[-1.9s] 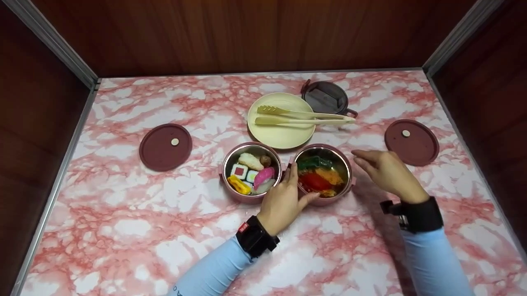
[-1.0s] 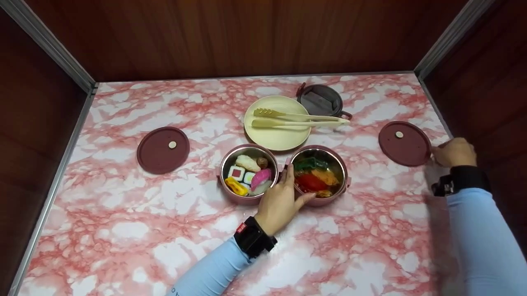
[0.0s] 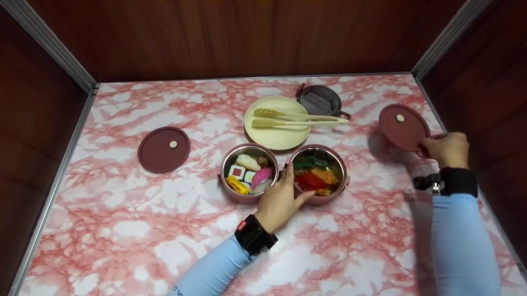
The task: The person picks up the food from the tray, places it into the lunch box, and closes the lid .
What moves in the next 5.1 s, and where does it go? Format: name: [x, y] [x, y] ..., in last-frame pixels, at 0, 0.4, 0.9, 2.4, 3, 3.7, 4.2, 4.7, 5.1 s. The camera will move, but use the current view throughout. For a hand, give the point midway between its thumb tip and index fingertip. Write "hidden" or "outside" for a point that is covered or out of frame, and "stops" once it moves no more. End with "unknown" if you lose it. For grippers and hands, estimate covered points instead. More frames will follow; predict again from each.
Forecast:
round maroon lid with white valve: [404, 127] [368, 131] [310, 137] [248, 169] stops
left hand: [305, 173] [304, 173] [261, 145] [229, 155] [231, 157] [230, 156] [230, 157] [233, 157] [235, 164]
right hand: [424, 138] [394, 136] [343, 137] [277, 162] [275, 165] [277, 161] [278, 160] [274, 164] [271, 168]

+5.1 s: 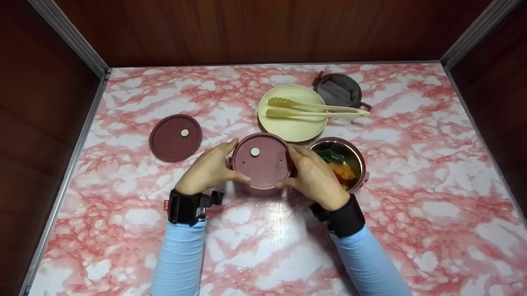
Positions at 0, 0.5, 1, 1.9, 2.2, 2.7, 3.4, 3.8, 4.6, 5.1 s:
right hand: [286, 161] [288, 162] [287, 162] [278, 155] [278, 155] [276, 152] [290, 149] [287, 146] [287, 147] [288, 140]

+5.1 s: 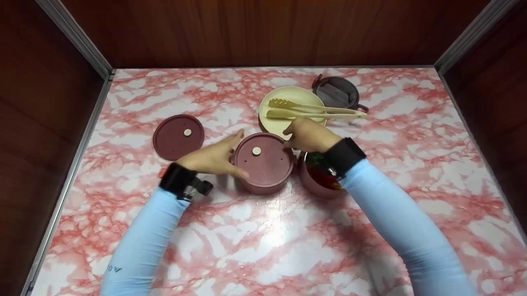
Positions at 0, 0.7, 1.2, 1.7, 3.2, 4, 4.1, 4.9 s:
round maroon lid with white valve: [263, 160] [279, 152] stops
round maroon lid with white valve: [179, 137] [179, 137] [181, 136] [186, 138] [315, 125] [336, 145] [338, 149] [337, 161]
left hand: [249, 145] [161, 129] [163, 133] [167, 139] [289, 126] [309, 134] [311, 138] [314, 156]
right hand: [289, 139] [360, 137] [356, 152] [357, 153] [354, 135] [370, 131] [370, 133] [361, 141]

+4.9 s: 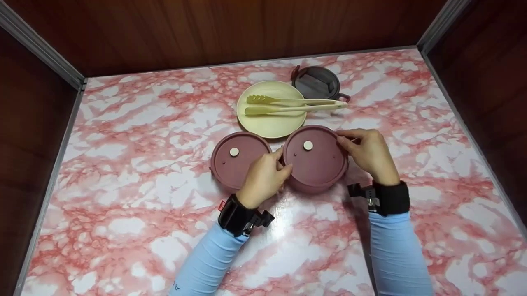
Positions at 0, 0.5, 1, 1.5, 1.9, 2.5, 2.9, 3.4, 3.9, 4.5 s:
left hand: [292, 152] [292, 153] [292, 153] [294, 146] [291, 149] [296, 148] [299, 143] [302, 149] [303, 134] [311, 131]
right hand: [340, 132] [341, 140] [341, 142] [347, 145] [344, 152] [349, 145] [348, 142] [347, 137] [344, 132] [337, 133]

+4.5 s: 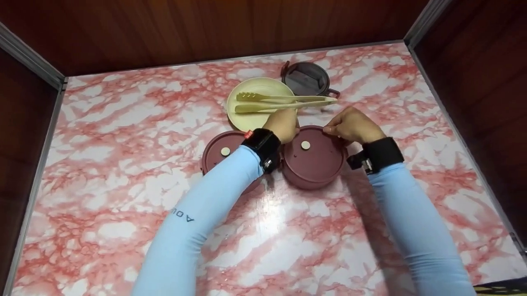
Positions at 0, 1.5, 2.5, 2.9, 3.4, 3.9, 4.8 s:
left hand: [302, 129] [299, 151] [298, 159] [300, 154] [303, 146] [302, 147] [288, 150]
right hand: [327, 129] [335, 147] [335, 149] [335, 148] [333, 148] [335, 149] [343, 143]

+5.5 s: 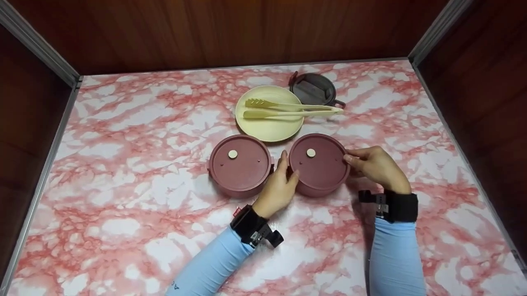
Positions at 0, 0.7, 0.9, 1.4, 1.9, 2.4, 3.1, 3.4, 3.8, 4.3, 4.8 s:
round maroon lid with white valve: [319, 161] [323, 162] [326, 158] [299, 141] [245, 138] [238, 144] [239, 150] [238, 150] [241, 150] stops
maroon lunch box tier with vegetables: [318, 180] [323, 181] [326, 177] [299, 162] [245, 162] [239, 167] [240, 171] [239, 171] [242, 171] stops
left hand: [295, 157] [300, 161] [302, 158] [271, 138] [220, 136] [214, 143] [215, 148] stops
right hand: [347, 152] [352, 152] [356, 149] [337, 133] [283, 129] [271, 136] [272, 141] [272, 139] [275, 137] [277, 139] [280, 143]

